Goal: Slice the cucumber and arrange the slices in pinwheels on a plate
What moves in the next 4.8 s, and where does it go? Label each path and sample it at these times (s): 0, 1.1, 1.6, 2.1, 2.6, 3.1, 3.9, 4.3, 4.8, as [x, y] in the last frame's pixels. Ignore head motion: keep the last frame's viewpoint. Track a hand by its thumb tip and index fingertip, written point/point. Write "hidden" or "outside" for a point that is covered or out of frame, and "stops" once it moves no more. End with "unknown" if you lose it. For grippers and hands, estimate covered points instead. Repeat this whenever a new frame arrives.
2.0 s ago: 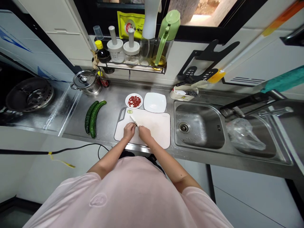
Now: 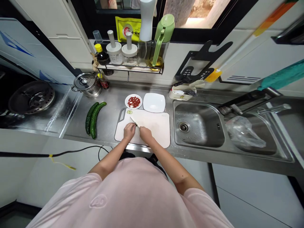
kitchen knife with black handle: [137, 125] [139, 127] [141, 130] [138, 126] [136, 124] [139, 127] [148, 127] [150, 128] [151, 129]
left hand: [135, 126]/[136, 126] [135, 126]/[136, 126] [135, 126]/[136, 126] [134, 126]/[136, 126] [135, 126]/[136, 126] [134, 126]/[136, 125] [131, 122]/[131, 121] [137, 121]/[137, 119] [143, 125]/[143, 123]
right hand: [143, 131]/[141, 131] [145, 134]/[143, 133] [148, 136]/[145, 136] [143, 132]/[141, 132] [142, 130]/[140, 130] [146, 133]/[143, 133] [154, 131]/[152, 129] [155, 130]/[152, 124] [157, 132]/[153, 125]

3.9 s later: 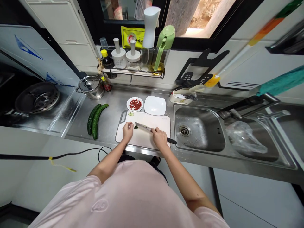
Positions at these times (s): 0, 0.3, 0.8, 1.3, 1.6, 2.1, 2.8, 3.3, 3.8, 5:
kitchen knife with black handle: [149, 129] [151, 130] [152, 132] [153, 133] [154, 134] [154, 133] [155, 133] [155, 130] [149, 128] [142, 132]
thin cucumber slice: hidden [144, 127] [144, 127] [136, 118] [133, 114] stops
left hand: [132, 124]/[133, 123] [138, 123]/[138, 121] [144, 127]/[144, 125] unknown
right hand: [155, 133]/[153, 131] [156, 132]/[153, 126] [157, 134]/[153, 127] [160, 136]/[157, 130] [160, 136]/[158, 131] [160, 136]/[158, 131] [161, 137]/[158, 131] [161, 134]/[159, 129] [152, 133]/[151, 134] [145, 136]/[145, 137]

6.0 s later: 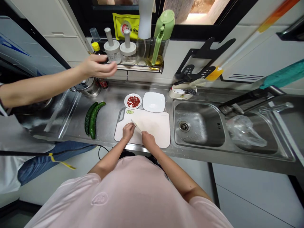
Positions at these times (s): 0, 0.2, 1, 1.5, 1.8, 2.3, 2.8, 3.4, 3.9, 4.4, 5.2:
kitchen knife with black handle: [139, 128] [139, 128] [137, 126] [137, 126] [136, 125] [138, 127] [136, 124] stops
right hand: [146, 137]/[143, 136] [145, 136]/[143, 135] [143, 134]/[141, 133] [143, 134]/[141, 133] [142, 132]/[140, 132] [144, 134]/[141, 134] [142, 131]/[140, 131] [143, 131]/[140, 131] [142, 130]/[140, 131] stops

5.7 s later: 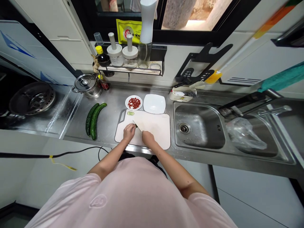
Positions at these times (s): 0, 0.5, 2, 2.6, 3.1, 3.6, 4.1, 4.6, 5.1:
kitchen knife with black handle: [139, 129] [136, 124] [145, 131] [149, 130] [148, 132] [150, 133] [151, 133] [153, 133] [155, 128]
thin cucumber slice: hidden hidden hidden [147, 127] [145, 129] [135, 119] [133, 114] stops
left hand: [134, 127]/[136, 127] [134, 127]/[136, 128] [135, 127]/[135, 126] [131, 124]/[131, 123] [145, 128]/[146, 127] [134, 119]/[134, 118] [132, 114]/[133, 112] [132, 114]/[133, 114] [138, 129]/[139, 124]
right hand: [145, 136]/[143, 136] [142, 132]/[140, 131] [150, 136]/[149, 136] [154, 132]/[152, 127] [153, 133]/[150, 128] [157, 135]/[154, 131] [157, 136]/[154, 131] [158, 136]/[156, 131] [158, 134]/[157, 133]

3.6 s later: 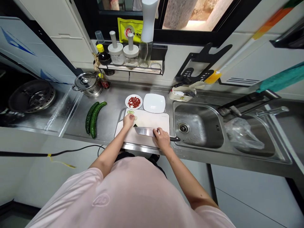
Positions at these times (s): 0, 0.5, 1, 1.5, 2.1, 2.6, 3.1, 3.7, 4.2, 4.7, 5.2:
kitchen knife with black handle: [150, 132] [150, 132] [152, 132] [155, 127] stops
small cucumber end piece: [135, 125] [135, 125] [135, 125] [136, 126] [117, 113] [112, 106] [110, 100] stops
whole dark green cucumber: [89, 115] [89, 115] [89, 115] [89, 115] [89, 115] [89, 115] [89, 115] [89, 114] [89, 114] [85, 110] [101, 104]
left hand: [134, 118]/[134, 117] [132, 113]/[133, 111] [132, 114]/[133, 113] [138, 128]/[139, 123] [119, 113]/[116, 111] [114, 107]/[112, 105] [110, 105]/[108, 102] [88, 112]/[85, 110] [91, 113]/[88, 115] [89, 110]/[84, 109] [107, 103]/[103, 100]

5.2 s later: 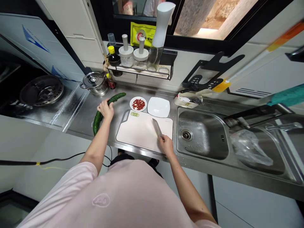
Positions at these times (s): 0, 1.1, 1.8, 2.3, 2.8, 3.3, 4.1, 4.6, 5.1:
kitchen knife with black handle: [159, 131] [157, 131] [157, 131] [150, 129] [146, 129] [146, 131] stops
whole dark green cucumber: [107, 103] [128, 126] [129, 127] [128, 128] stops
left hand: [112, 103]/[109, 100] [132, 127]/[132, 124] [132, 128]/[130, 125] [142, 127]/[144, 124] stops
right hand: [161, 138]/[159, 137] [160, 137]/[159, 138] [159, 137]/[159, 136] [152, 136]/[151, 134] [148, 137]/[147, 135] [148, 140]/[147, 138] stops

